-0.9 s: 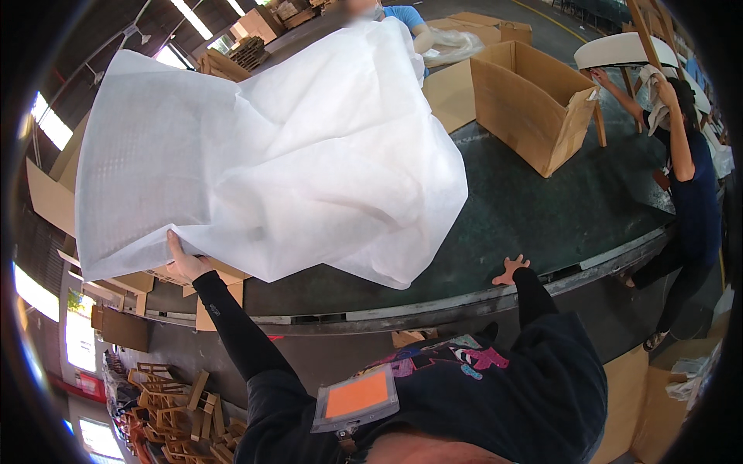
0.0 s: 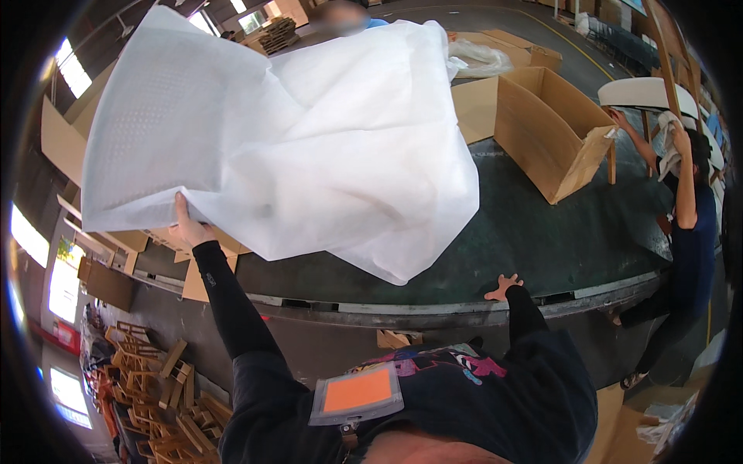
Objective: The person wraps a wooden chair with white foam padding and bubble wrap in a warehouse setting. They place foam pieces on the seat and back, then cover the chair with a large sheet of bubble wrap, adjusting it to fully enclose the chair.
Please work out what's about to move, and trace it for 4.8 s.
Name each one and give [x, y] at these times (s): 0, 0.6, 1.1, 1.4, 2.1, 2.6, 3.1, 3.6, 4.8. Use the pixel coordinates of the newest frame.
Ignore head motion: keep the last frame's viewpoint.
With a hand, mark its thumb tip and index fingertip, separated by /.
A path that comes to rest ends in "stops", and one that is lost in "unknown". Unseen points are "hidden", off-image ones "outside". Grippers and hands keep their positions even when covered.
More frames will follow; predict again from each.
chair wrapped in white sheet: [296, 145] [290, 144] [290, 146] [318, 128] [329, 119] [314, 113] stops
open brown cardboard box: [553, 130] [553, 130] [553, 130] [553, 130] [545, 124] [527, 142] [498, 185] [455, 192] [455, 192]
left hand: [178, 193]/[175, 193] [177, 189]/[176, 192] [177, 188]/[175, 190] [196, 120]/[190, 125] [258, 112]/[229, 122] [338, 273]/[320, 274] [326, 275]/[312, 269] [330, 292]/[309, 275] [275, 228]/[277, 234]

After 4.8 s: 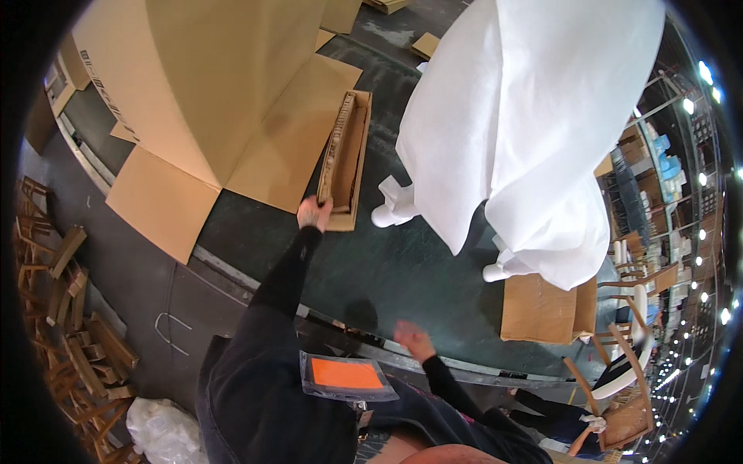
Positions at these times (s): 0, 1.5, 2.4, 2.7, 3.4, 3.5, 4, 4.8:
chair wrapped in white sheet: [528, 145] [528, 145] [528, 145] [528, 145] [528, 145] [520, 136] [500, 122] [508, 137]
long narrow cardboard cap: [345, 160] [642, 36] hidden hidden hidden hidden outside outside
left hand: [331, 200]/[320, 204] [224, 118]/[189, 31] unknown

